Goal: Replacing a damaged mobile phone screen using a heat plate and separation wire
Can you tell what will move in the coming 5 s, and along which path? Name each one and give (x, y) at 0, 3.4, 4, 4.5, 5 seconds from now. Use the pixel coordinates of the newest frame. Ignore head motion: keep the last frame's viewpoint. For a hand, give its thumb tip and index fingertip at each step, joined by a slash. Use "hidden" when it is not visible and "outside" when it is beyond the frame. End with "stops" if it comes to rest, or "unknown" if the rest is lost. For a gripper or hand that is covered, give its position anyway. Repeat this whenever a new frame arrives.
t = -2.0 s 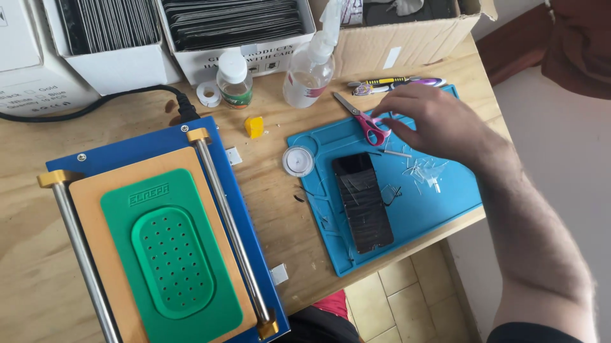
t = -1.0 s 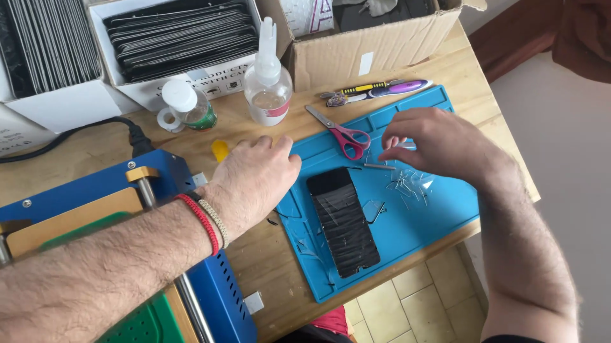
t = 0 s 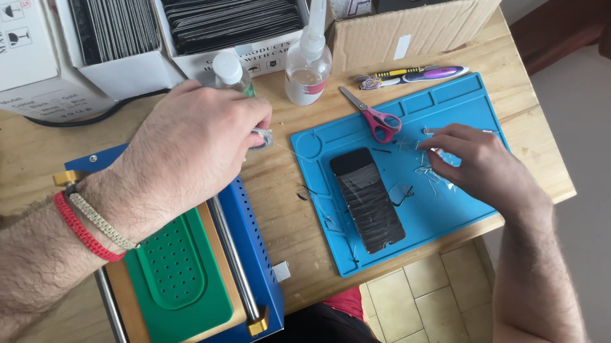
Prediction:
small clear plastic wire spool: (261, 138) outside outside outside outside
left hand: (260, 135)/(247, 139) outside outside outside outside
right hand: (428, 156)/(420, 149) (456, 257)/(444, 251) (455, 300)/(445, 300) (406, 299)/(390, 297) unknown

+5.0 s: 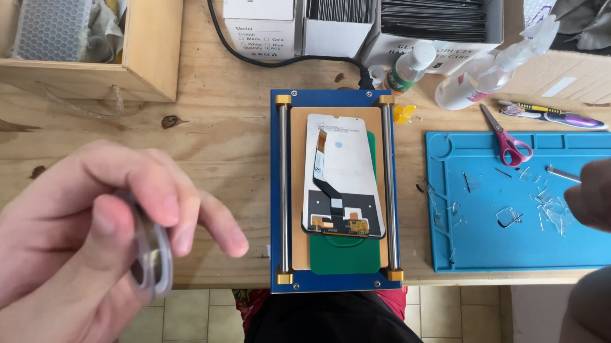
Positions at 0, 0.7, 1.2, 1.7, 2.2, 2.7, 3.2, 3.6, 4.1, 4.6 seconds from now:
small clear plastic wire spool: (150, 246) (242, 316) hidden hidden hidden hidden (238, 208) (243, 209) stops
phone screen assembly: (342, 176) (342, 176) (338, 179) (347, 186) (342, 186) (345, 190) (345, 190) (346, 190) (349, 191) (406, 181)
left hand: (145, 225)/(185, 235) (240, 300)/(249, 323) (328, 216)/(295, 220) (328, 194)/(304, 202) (335, 218)/(296, 231) (227, 201)/(219, 217) (242, 235)/(236, 198) (348, 275)/(331, 291) (345, 243)/(335, 265) (294, 231)/(295, 215)

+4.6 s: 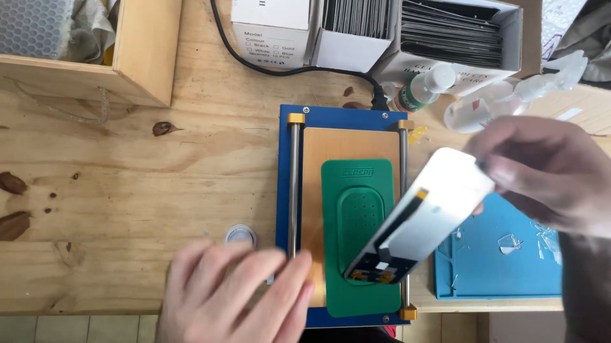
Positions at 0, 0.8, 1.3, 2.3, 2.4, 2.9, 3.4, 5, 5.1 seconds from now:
green perforated rubber mat: (360, 237) (359, 224) (357, 218) (360, 218) (361, 216) (360, 217) (362, 222) (360, 223) (357, 224)
left hand: (304, 281)/(304, 258) (352, 279)/(357, 180) (346, 272)/(355, 177) (356, 267)/(361, 175) (357, 262)/(361, 173) (357, 267)/(362, 175) (362, 270)/(365, 176) (370, 280)/(366, 173) (364, 274)/(364, 181)
right hand: (492, 169)/(469, 174) (581, 316)/(575, 321) (563, 311)/(555, 313) (549, 299)/(552, 304) (552, 298)/(551, 302) (556, 294)/(553, 303) (560, 304)/(549, 302) (560, 301)/(552, 307) (560, 304)/(553, 307)

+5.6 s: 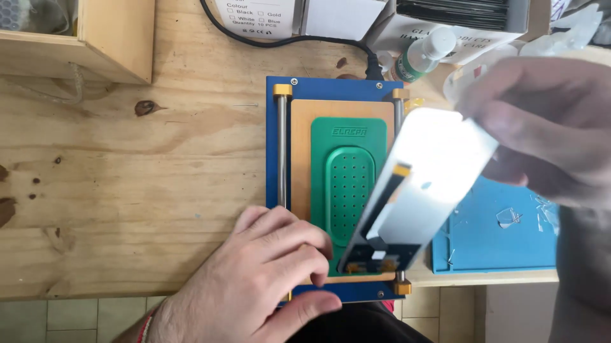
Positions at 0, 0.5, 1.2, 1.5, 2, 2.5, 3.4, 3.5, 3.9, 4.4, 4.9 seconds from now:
phone screen assembly: (418, 193) (353, 192) (354, 195) (352, 195) (347, 195) (346, 193) (352, 198) (352, 198) (352, 199) (353, 200) (355, 193)
left hand: (338, 302)/(314, 284) (309, 262)/(287, 265) (349, 259)/(342, 204) (344, 258)/(337, 200) (342, 258)/(343, 228) (362, 294)/(352, 249) (365, 336)/(340, 282) (365, 336)/(339, 281) (365, 339)/(339, 279) (366, 342)/(340, 279) outside/(341, 281)
right hand: (485, 115)/(460, 128) (374, 114)/(375, 128) (373, 127)/(365, 126) (373, 130)/(368, 119) (385, 278)/(374, 251) (376, 296)/(369, 251) (400, 153)/(392, 137) (383, 130)/(374, 118) (370, 137)/(366, 132) (362, 139)/(369, 133) (360, 179)/(372, 124)

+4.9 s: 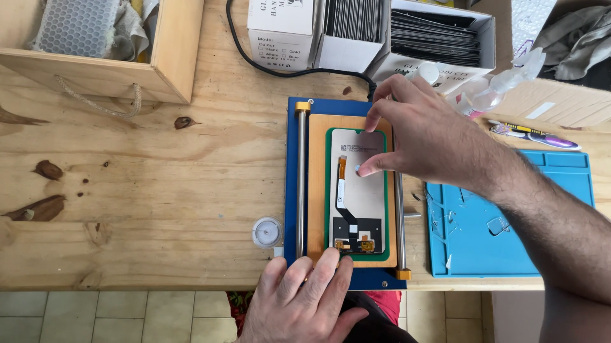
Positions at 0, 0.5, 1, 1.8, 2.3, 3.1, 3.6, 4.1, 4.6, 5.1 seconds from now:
phone screen assembly: (357, 191) (376, 190) (400, 125) (374, 137) (378, 137) (384, 126) (377, 131) stops
left hand: (370, 311)/(346, 259) (369, 313)/(347, 258) (368, 313)/(344, 258) (369, 316)/(363, 233) (368, 314)/(362, 233) (348, 285)/(325, 220) (371, 292)/(373, 211) (370, 304)/(371, 218) (366, 303)/(369, 219) (359, 294)/(334, 239)
right hand: (362, 177)/(371, 133) (399, 159)/(412, 140) (426, 74)/(413, 74) (394, 85)/(380, 87) (397, 84)/(385, 87) (409, 74)/(391, 74) (400, 78)/(384, 77) stops

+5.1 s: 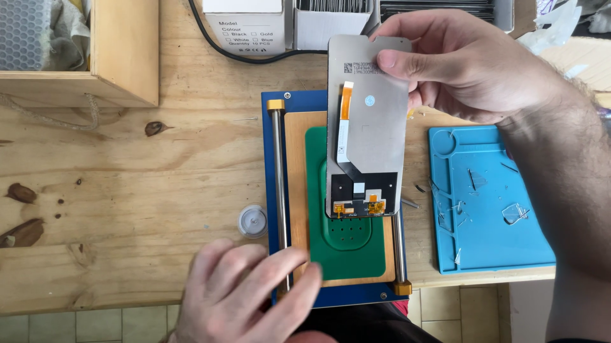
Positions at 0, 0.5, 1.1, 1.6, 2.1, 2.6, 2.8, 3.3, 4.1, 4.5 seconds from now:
phone screen assembly: (366, 127) (348, 150) (347, 158) (344, 160) (343, 161) (338, 164) (336, 164) (341, 157) stops
left hand: (343, 338)/(315, 266) (346, 272)/(341, 233) (352, 293)/(341, 232) (351, 294)/(340, 232) (350, 294)/(340, 231) (349, 291)/(338, 228) (351, 289)/(336, 227) (262, 340)/(269, 249) (293, 293)/(271, 280) outside/(256, 302)
right hand: (386, 63)/(369, 64) (364, 93)/(344, 96) (362, 104)/(343, 104) (352, 109)/(337, 108) (345, 106)/(334, 96) (376, 218)/(353, 202) (372, 231)/(347, 207) (371, 228)/(352, 203) (383, 230)/(360, 207) (380, 227)/(354, 207)

